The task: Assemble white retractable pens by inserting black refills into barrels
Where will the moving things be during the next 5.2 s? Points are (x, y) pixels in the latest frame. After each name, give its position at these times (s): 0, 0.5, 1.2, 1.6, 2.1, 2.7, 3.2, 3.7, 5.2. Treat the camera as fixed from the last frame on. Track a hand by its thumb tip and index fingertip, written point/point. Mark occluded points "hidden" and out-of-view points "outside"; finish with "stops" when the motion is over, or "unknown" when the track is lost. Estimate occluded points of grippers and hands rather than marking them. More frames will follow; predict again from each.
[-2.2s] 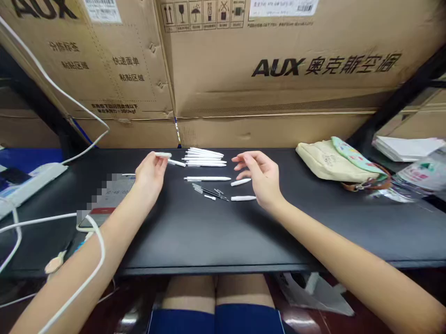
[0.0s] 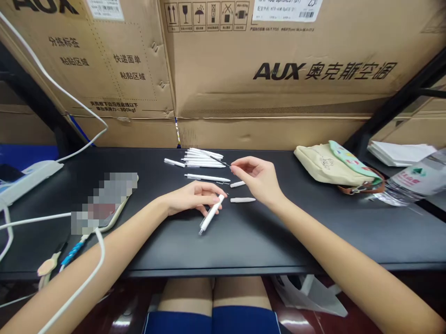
white pen barrel: (212, 213) (213, 205) (216, 212) (216, 209) (210, 191) (211, 190) (213, 206) (215, 210) (215, 210)
black pen refill: (217, 160) (232, 165) (228, 182) (224, 183) (212, 160) (210, 160) (226, 176) (229, 181) (229, 184)
left hand: (222, 201)/(226, 200) (222, 192)/(225, 189) (226, 198)/(226, 194) (225, 195)/(226, 193) (216, 177)/(213, 175) (215, 176)/(212, 175) (224, 192)/(226, 183) (227, 196)/(230, 190) (227, 197)/(230, 191)
right hand: (231, 169)/(232, 169) (249, 150)/(251, 153) (233, 164)/(236, 170) (224, 173)/(227, 178) (229, 170)/(230, 172) (222, 186)/(222, 188) (233, 165)/(234, 162) (233, 171)/(234, 170) (233, 171)/(234, 171)

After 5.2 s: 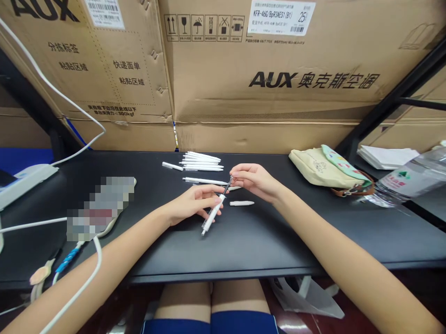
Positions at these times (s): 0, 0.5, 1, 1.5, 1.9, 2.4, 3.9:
left hand: (225, 201)/(228, 194) (225, 201)/(227, 195) (226, 202)/(228, 197) (225, 204)/(229, 200) (226, 205)/(229, 203) (227, 206)/(229, 203) (229, 210)/(228, 205)

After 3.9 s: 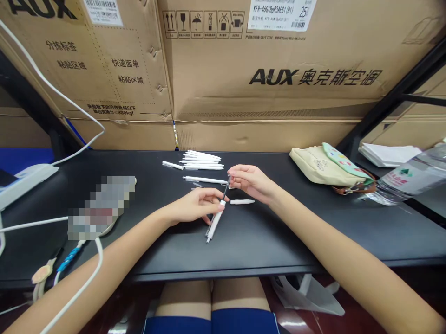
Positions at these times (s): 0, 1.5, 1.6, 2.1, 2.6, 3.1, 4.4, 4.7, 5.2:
white pen barrel: (215, 221) (213, 212) (213, 212) (213, 206) (212, 202) (212, 206) (214, 213) stops
black pen refill: (226, 191) (225, 185) (225, 186) (222, 176) (217, 173) (220, 175) (227, 187) (227, 189) (228, 191)
white tapered pen tip section: (242, 201) (242, 201) (242, 201) (242, 201) (242, 201) (236, 196) (240, 163) (239, 164) (237, 167)
left hand: (230, 208)/(229, 204) (227, 197)/(226, 195) (227, 198)/(226, 195) (224, 192)/(223, 187) (221, 187)/(219, 182) (223, 191)/(222, 186) (228, 199)/(226, 196) (229, 203)/(227, 200) (229, 205)/(227, 202)
right hand: (229, 174)/(228, 175) (230, 169)/(230, 170) (228, 172)/(228, 173) (230, 179)/(231, 177) (233, 194)/(234, 190) (232, 200)/(233, 199) (234, 161)/(234, 168) (232, 164)/(233, 171) (229, 166)/(229, 173)

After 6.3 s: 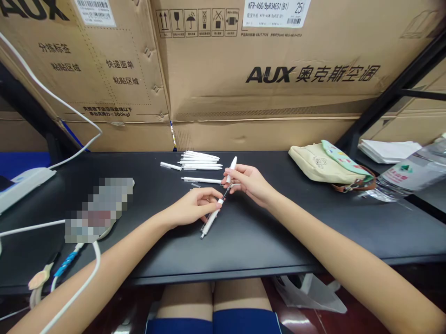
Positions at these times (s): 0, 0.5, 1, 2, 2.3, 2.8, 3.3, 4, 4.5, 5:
white pen barrel: (212, 218) (212, 217) (212, 218) (210, 222) (210, 222) (210, 216) (210, 214) (212, 215) (211, 212) (207, 203)
white tapered pen tip section: (231, 170) (233, 168) (233, 168) (225, 177) (221, 182) (228, 173) (236, 166) (238, 165) (232, 170) (220, 172)
left hand: (226, 205)/(225, 204) (226, 205)/(224, 203) (225, 204)/(224, 203) (225, 210)/(225, 209) (225, 211)/(225, 211) (225, 202)/(222, 203) (223, 201)/(222, 200) (225, 203)/(223, 201) (224, 199)/(222, 196) (221, 189)/(216, 186)
right hand: (224, 170)/(225, 177) (225, 168)/(227, 174) (226, 167)/(227, 174) (218, 178)/(221, 186) (213, 186)/(217, 193) (220, 174)/(221, 180) (228, 164)/(228, 171) (230, 161)/(234, 173) (222, 173)/(223, 180) (219, 178)/(217, 175)

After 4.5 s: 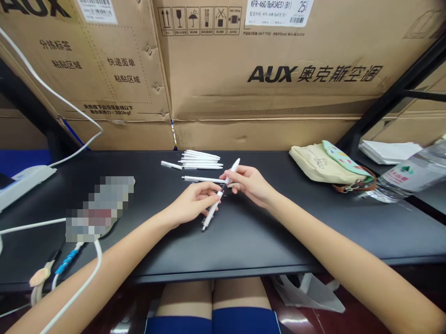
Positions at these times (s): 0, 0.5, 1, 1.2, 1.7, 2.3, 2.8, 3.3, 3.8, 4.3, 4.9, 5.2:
white pen barrel: (212, 211) (207, 202) (209, 206) (209, 207) (210, 207) (211, 209) (212, 211) (213, 211) (213, 215) (205, 202) (205, 196) (205, 196)
white tapered pen tip section: (233, 170) (221, 171) (222, 175) (223, 176) (227, 180) (225, 180) (226, 184) (226, 182) (225, 185) (224, 177) (224, 179) (226, 175)
left hand: (225, 198)/(222, 195) (221, 188)/(217, 185) (224, 194)/(220, 189) (224, 194)/(220, 190) (224, 197)/(220, 191) (225, 198)/(221, 194) (227, 200)/(222, 197) (226, 200)/(222, 197) (228, 203)/(224, 200) (222, 188)/(222, 186) stops
right hand: (223, 173)/(224, 179) (220, 177)/(217, 174) (223, 175)/(222, 168) (225, 172)/(223, 167) (229, 167)/(233, 172) (228, 170)/(226, 168) (228, 171)/(227, 173) (228, 167)/(224, 175) (226, 171)/(223, 177) (230, 168)/(227, 166) (229, 170)/(234, 175) (230, 170)/(224, 167)

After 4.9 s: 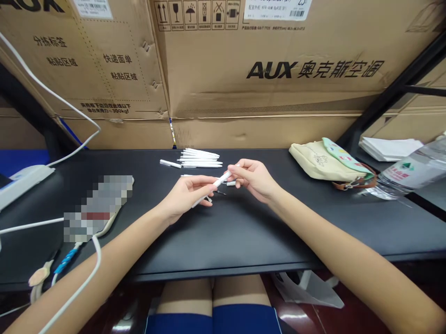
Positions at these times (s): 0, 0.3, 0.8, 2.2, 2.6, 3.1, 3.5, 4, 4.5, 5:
white pen barrel: (203, 194) (203, 194) (203, 194) (205, 189) (203, 182) (195, 167) (194, 170) (192, 170) stops
white tapered pen tip section: (223, 177) (225, 173) (224, 173) (226, 175) (227, 172) (223, 168) (218, 178) (215, 180) (214, 181) (212, 185)
left hand: (221, 187)/(221, 183) (220, 185)/(220, 181) (220, 185)/(220, 181) (219, 186)/(219, 182) (215, 179)/(211, 176) (190, 163)/(185, 163) (183, 162)/(172, 162) (182, 161)/(175, 163) stops
right hand: (228, 168)/(233, 173) (229, 168)/(222, 165) (225, 171)/(224, 171) (222, 172)/(231, 179) (227, 165)/(234, 173) (227, 169)/(228, 169) (218, 184)/(221, 181) (216, 187)/(221, 184) (215, 188)/(221, 185) (212, 196)/(217, 189)

